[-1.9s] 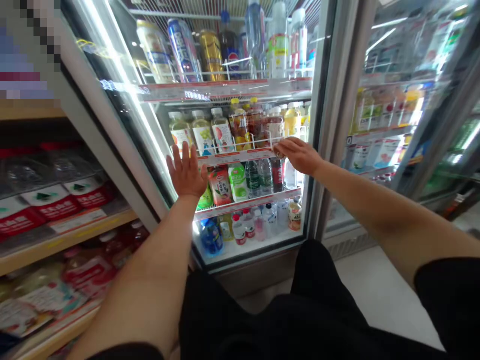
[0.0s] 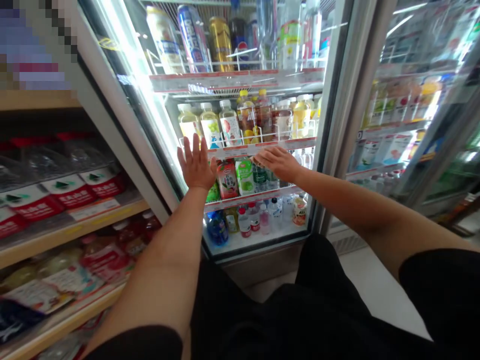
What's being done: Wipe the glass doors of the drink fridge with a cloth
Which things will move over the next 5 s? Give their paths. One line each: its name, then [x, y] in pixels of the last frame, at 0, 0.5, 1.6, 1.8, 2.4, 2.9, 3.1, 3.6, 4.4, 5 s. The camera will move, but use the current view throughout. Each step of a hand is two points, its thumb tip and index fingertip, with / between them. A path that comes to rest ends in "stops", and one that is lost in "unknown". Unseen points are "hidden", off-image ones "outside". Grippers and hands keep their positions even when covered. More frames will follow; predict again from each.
crumpled beige-brown cloth: [257, 160] [250, 142] [231, 106] [221, 135] [251, 112] [277, 119] [276, 150] [302, 147] [276, 151] [253, 133]
right hand: [264, 162]/[252, 156] [259, 147]/[245, 140] [237, 116]/[226, 102] [226, 136]/[215, 131] [257, 125]/[246, 113] [281, 130]/[270, 115] [281, 153]/[268, 146] [308, 150]/[298, 142] [283, 152]/[271, 145] [260, 140]/[244, 130]

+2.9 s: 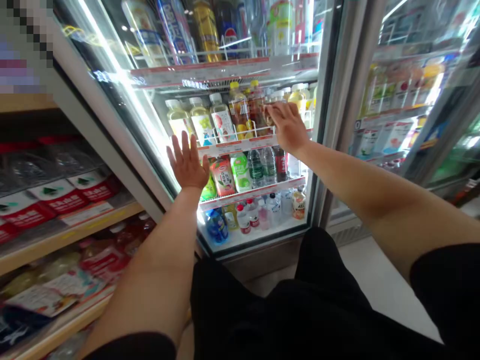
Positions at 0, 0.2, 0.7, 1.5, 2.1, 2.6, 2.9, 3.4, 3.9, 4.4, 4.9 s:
crumpled beige-brown cloth: [270, 113] [271, 146] [298, 141] [270, 146] [245, 128] [233, 96] [215, 111] [222, 88] [255, 110] [289, 118] [312, 130]
right hand: [275, 124]/[263, 109] [276, 148]/[262, 142] [304, 144]/[293, 136] [278, 147]/[265, 140] [253, 135]/[236, 126] [240, 110]/[224, 92] [221, 117]/[205, 108] [230, 95]/[215, 83] [261, 121]/[248, 107] [291, 128]/[282, 113] [312, 141]/[310, 124]

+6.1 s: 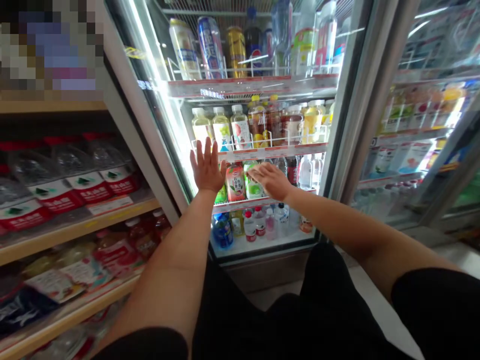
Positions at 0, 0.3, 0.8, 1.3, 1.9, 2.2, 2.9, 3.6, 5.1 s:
crumpled beige-brown cloth: [253, 174] [244, 187] [236, 189] [241, 164] [242, 111] [241, 93] [274, 123] [335, 119] [245, 123]
left hand: [226, 161]/[216, 142] [226, 162]/[216, 141] [225, 161]/[216, 142] [225, 161]/[215, 142] [226, 160]/[215, 142] [225, 160]/[214, 142] [225, 160]/[214, 142] [225, 161]/[215, 141] [238, 135]/[250, 120]
right hand: [257, 179]/[245, 172] [247, 189]/[237, 186] [237, 194]/[232, 192] [247, 168]/[234, 165] [251, 121]/[238, 107] [251, 106]/[237, 90] [279, 128]/[267, 120] [331, 130]/[336, 112] [274, 140]/[287, 104]

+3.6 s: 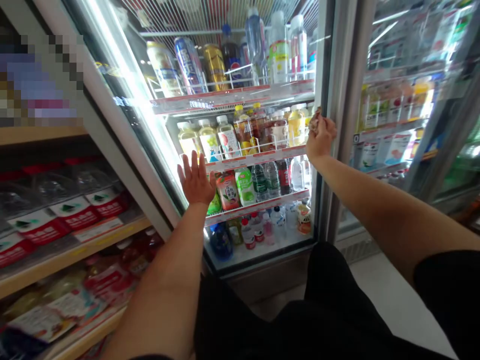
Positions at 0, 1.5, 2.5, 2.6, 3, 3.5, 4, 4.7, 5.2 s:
crumpled beige-brown cloth: [316, 121] [229, 134] [228, 111] [209, 94] [230, 119] [231, 118] [232, 114] [231, 122] [234, 123]
left hand: [214, 172]/[202, 153] [224, 145]/[233, 130] [228, 136]/[237, 120] [223, 121]/[221, 99] [224, 137]/[239, 124] [230, 137]/[239, 125] [230, 124]/[233, 109] [228, 136]/[234, 120] [231, 143]/[239, 130]
right hand: [314, 131]/[316, 114] [261, 147]/[268, 111] [264, 163]/[268, 114] [264, 163]/[268, 113] [267, 161]/[269, 115] [263, 160]/[270, 114] [263, 164]/[270, 113] stops

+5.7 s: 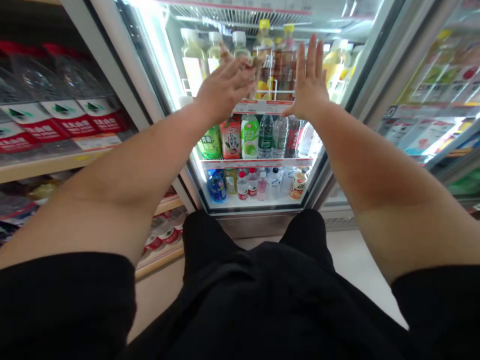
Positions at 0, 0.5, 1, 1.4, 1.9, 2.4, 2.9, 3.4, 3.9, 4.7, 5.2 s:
crumpled beige-brown cloth: [246, 64] [236, 71] [247, 44] [257, 79] [246, 91] [235, 99] [220, 100] [211, 109] [198, 93] [198, 37] [218, 29]
left hand: [241, 86]/[254, 80] [225, 87]/[243, 77] [237, 64]/[255, 55] [249, 87]/[263, 87] [242, 107]/[253, 107] [228, 110]/[241, 111] [220, 122]/[231, 116] [208, 123]/[222, 121] [202, 109]/[211, 104] [211, 74]/[217, 57] [229, 71]/[235, 44]
right hand: [269, 110]/[296, 38] [267, 108]/[296, 47] [272, 117]/[298, 54] [271, 114]/[296, 51] [272, 114]/[297, 52] [279, 117]/[297, 53] [274, 115]/[295, 53] [279, 119]/[295, 53] [284, 117]/[298, 54] [280, 114]/[298, 55] [278, 112]/[295, 54]

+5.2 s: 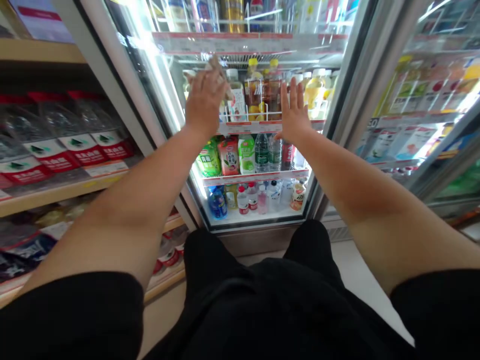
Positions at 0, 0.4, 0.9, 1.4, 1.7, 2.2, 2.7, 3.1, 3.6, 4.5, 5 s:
crumpled beige-brown cloth: [215, 72] [217, 51] [229, 56] [232, 73] [245, 99] [216, 112] [212, 124] [212, 140] [227, 138] [231, 91] [227, 82]
left hand: [225, 102]/[230, 81] [225, 82]/[229, 67] [236, 81]/[240, 68] [236, 97]/[243, 86] [243, 116]/[251, 115] [218, 123]/[227, 123] [211, 136]/[222, 133] [209, 147]/[218, 145] [225, 148]/[236, 146] [237, 111]/[240, 103] [229, 104]/[236, 95]

